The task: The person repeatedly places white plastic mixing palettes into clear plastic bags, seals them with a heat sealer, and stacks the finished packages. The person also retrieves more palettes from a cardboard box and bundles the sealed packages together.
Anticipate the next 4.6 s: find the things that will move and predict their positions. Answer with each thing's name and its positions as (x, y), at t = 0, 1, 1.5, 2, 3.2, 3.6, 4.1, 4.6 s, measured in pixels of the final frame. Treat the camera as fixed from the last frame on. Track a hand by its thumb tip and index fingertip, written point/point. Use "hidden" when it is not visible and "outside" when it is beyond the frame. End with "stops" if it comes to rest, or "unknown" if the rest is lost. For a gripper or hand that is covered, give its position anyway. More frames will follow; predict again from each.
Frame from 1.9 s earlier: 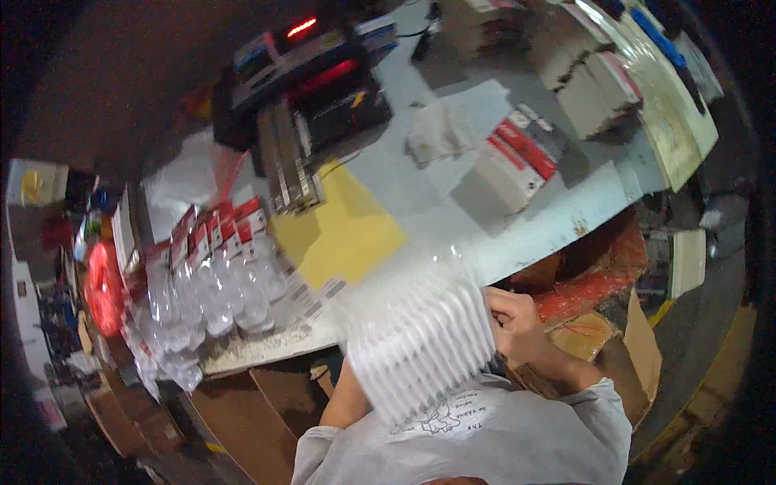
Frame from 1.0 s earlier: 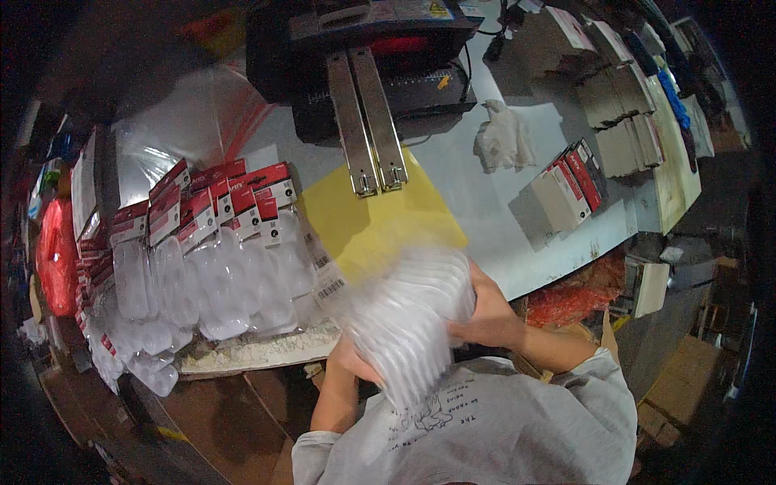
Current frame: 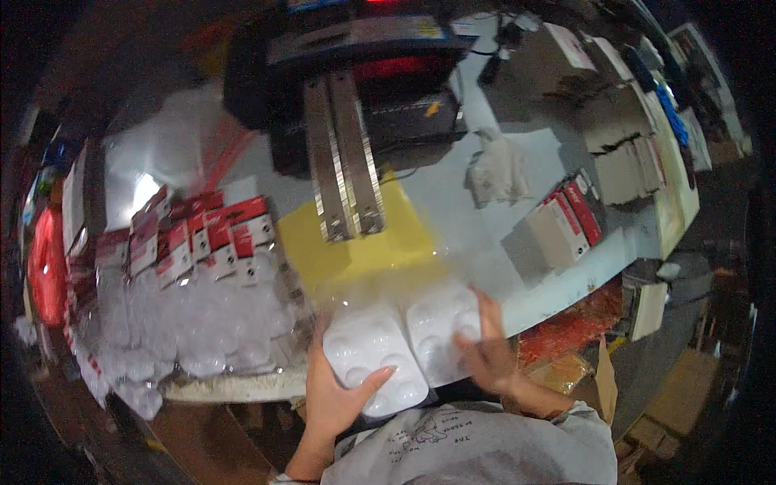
crumpled white cloth: (498, 169) (485, 151) (499, 158) stops
red Artix header card: hidden hidden hidden (558, 220) (357, 285) (343, 220) (212, 275) (149, 273)
bagged white palette: hidden hidden hidden (385, 365) (372, 362) (368, 310) (259, 361) (166, 342)
left hand: (386, 371)/(331, 323) (338, 327)/(308, 301) (337, 314)/(315, 311) (353, 335)/(349, 339) (316, 317)/(330, 317) (310, 255)/(323, 269) (183, 313)/(186, 306) (291, 344)/(275, 332)
right hand: (452, 342)/(474, 293) (474, 148)/(502, 119) (572, 218)/(603, 186) (549, 245)/(553, 215) (423, 307)/(422, 318) (405, 234)/(402, 249) (584, 184)/(592, 170) (573, 207)/(592, 178)

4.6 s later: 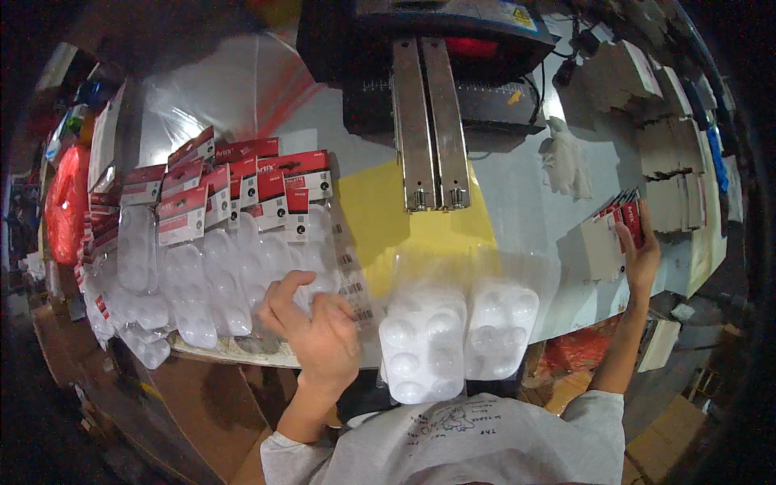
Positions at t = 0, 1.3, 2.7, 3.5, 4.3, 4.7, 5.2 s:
red Artix header card: (628, 224) (427, 265) (161, 226) stops
bagged white palette: (422, 344) (419, 345) (185, 298) stops
red Artix header card: hidden hidden (628, 222) (462, 287) (419, 229) (413, 189) (399, 216)
bagged white palette: hidden hidden (418, 344) (435, 353) (422, 315) (421, 285) (387, 317)
left hand: (331, 313)/(316, 298) (378, 292)/(383, 293) (347, 327)/(331, 312) (419, 310)/(422, 313) (372, 252)/(379, 257) (368, 220)/(379, 230) (254, 273)/(272, 283)
right hand: (621, 225)/(642, 201) (482, 268)/(483, 253) (619, 222)/(639, 201) (445, 312)/(469, 274) (473, 252)/(468, 267) (470, 219)/(462, 227) (618, 202)/(646, 171)

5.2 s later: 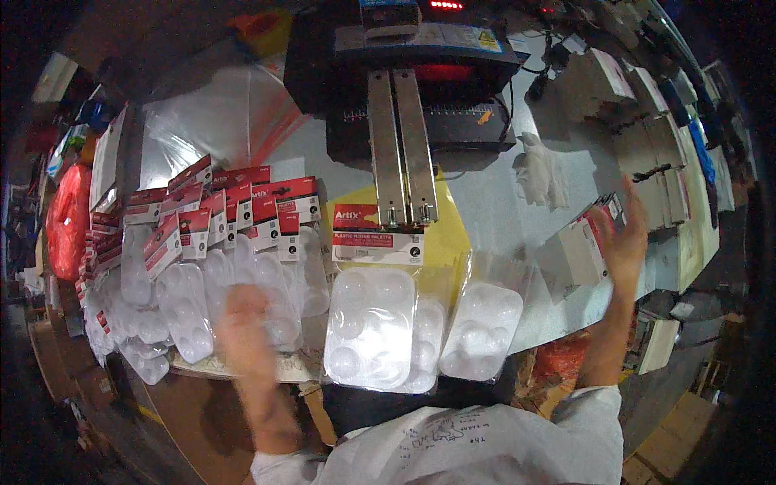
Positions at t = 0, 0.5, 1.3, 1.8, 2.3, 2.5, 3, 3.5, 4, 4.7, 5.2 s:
red Artix header card: (378, 234) (352, 249) (143, 248) (143, 248) (143, 248) (143, 248) (143, 248) hidden hidden hidden hidden
bagged white palette: (371, 327) (350, 334) (156, 313) (156, 313) (156, 313) (156, 313) (156, 313) hidden hidden hidden hidden
red Artix header card: hidden (604, 220) (575, 241) (435, 290) (406, 274) (399, 265) (391, 212) (151, 242) stops
bagged white palette: (422, 347) (422, 347) (406, 343) (421, 354) (403, 345) (405, 340) (402, 297) (173, 308) stops
red Artix header card: hidden hidden hidden hidden hidden hidden hidden (602, 223) (515, 269) (437, 293) (397, 274)
bagged white palette: hidden hidden hidden hidden hidden hidden hidden (404, 341) (407, 348) (417, 350) (401, 346)
left hand: (248, 288)/(265, 298) (309, 291)/(304, 288) (377, 311)/(367, 311) (405, 316)/(402, 321) (359, 302)/(368, 311) (355, 291)/(361, 298) (346, 246)/(350, 257) (200, 291)/(168, 279) (397, 316)/(396, 322) (398, 309)/(391, 325) (353, 292)/(364, 303)
right hand: (593, 206)/(618, 172) (591, 229)/(619, 201) (563, 252)/(574, 226) (430, 319)/(447, 287) (463, 304)/(459, 316) (452, 287)/(449, 302) (472, 233)/(461, 232) (597, 237)/(620, 204) (506, 287)/(515, 245) (429, 304)/(444, 279) (452, 295)/(452, 305)

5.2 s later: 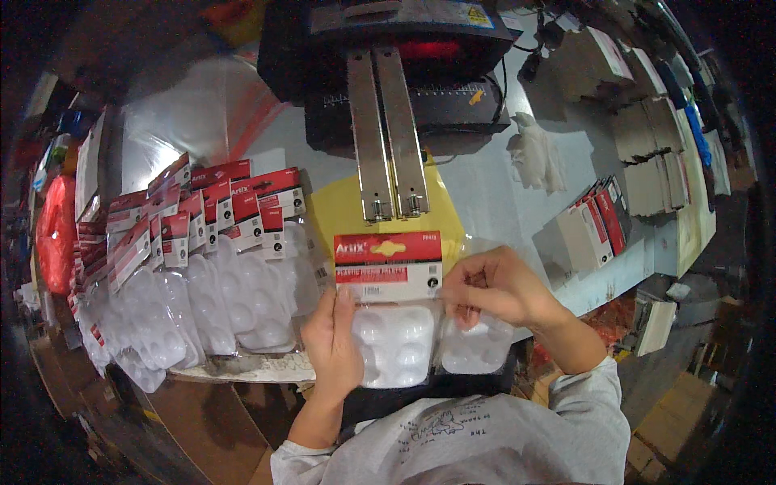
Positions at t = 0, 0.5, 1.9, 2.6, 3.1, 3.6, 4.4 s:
red Artix header card: (388, 266) (386, 221) (134, 249) stops
bagged white palette: (395, 343) (396, 311) (154, 323) stops
red Artix header card: hidden hidden (613, 218) (437, 276) (401, 270) (391, 259) (385, 231)
bagged white palette: hidden hidden (407, 333) (412, 352) (395, 343) (396, 342) (396, 316)
left hand: (341, 290)/(354, 300) (341, 249)/(352, 258) (374, 294)/(356, 286) (390, 312)/(388, 318) (350, 295)/(355, 290) (347, 291)/(357, 295) (340, 254)/(348, 253)
right hand: (446, 289)/(447, 298) (442, 238)/(438, 249) (595, 214)/(615, 196) (417, 306)/(425, 277) (443, 292)/(455, 295) (450, 281)/(450, 283) (440, 246)/(440, 260)

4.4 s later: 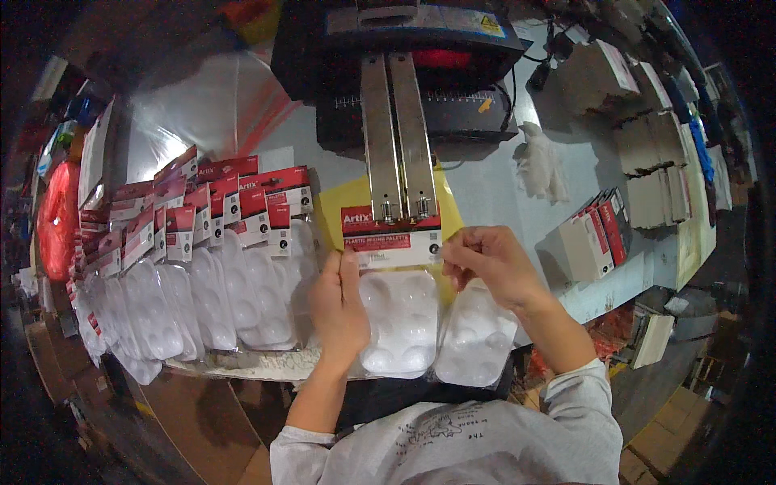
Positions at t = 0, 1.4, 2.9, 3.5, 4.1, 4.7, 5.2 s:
red Artix header card: (390, 234) (123, 255) (123, 255) hidden hidden hidden hidden
bagged white palette: (398, 319) (156, 319) (156, 319) hidden hidden hidden hidden
red Artix header card: hidden (598, 236) (381, 205) (116, 254) stops
bagged white palette: hidden (392, 332) (393, 293) (147, 318) stops
red Artix header card: hidden hidden hidden (602, 217) (613, 224) (461, 286) (414, 261)
bagged white palette: hidden hidden hidden (472, 325) (469, 333) (435, 355) (410, 341)
left hand: (345, 254)/(353, 254) (367, 304)/(367, 298) (343, 226)/(350, 236) (98, 292)/(82, 292) (463, 287)/(446, 280) (419, 310)/(416, 318) (363, 297)/(371, 300)
right hand: (445, 250)/(444, 264) (567, 251)/(582, 216) (440, 222)/(432, 231) (588, 236)/(617, 193) (592, 231)/(617, 206) (448, 300)/(459, 272) (475, 297)/(470, 303)

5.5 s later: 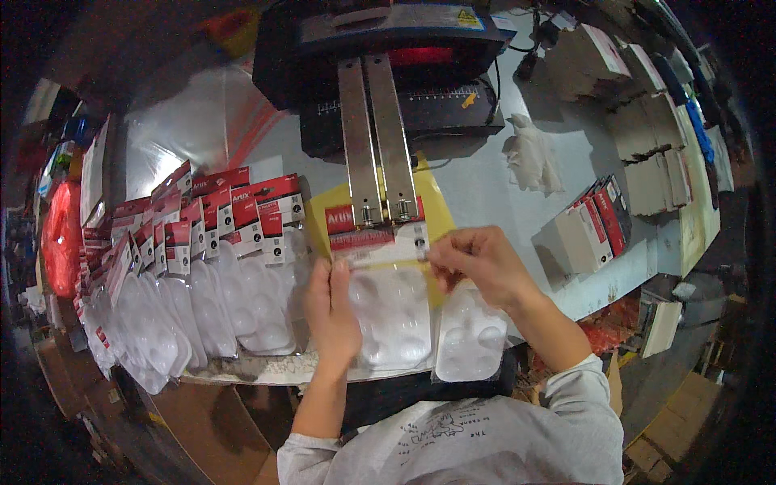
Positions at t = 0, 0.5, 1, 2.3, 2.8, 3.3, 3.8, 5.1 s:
red Artix header card: (377, 230) (379, 248) (119, 266) (119, 266) (119, 266) (119, 266) hidden hidden
bagged white palette: (390, 315) (376, 340) (147, 335) (147, 335) (147, 335) (147, 335) hidden hidden
red Artix header card: hidden hidden (603, 212) (400, 273) (379, 240) (380, 237) (113, 275) (113, 275)
bagged white palette: (382, 331) (382, 331) (382, 331) (399, 350) (394, 325) (379, 325) (148, 337) (148, 337)
red Artix header card: hidden hidden hidden hidden hidden hidden (600, 208) (394, 259)
bagged white palette: hidden hidden (470, 338) (470, 338) (470, 338) (470, 338) (470, 338) (383, 334)
left hand: (338, 262)/(348, 272) (318, 276)/(322, 279) (314, 304)/(280, 289) (356, 301)/(361, 303) (340, 270)/(348, 274) (329, 269)/(336, 278) (263, 310)/(223, 287) (364, 283)/(360, 284)
right hand: (435, 253)/(430, 263) (522, 213)/(524, 188) (589, 230)/(621, 192) (450, 293)/(459, 287) (434, 258)/(432, 272) (512, 206)/(494, 215) (582, 227)/(619, 186) (416, 254)/(416, 220)

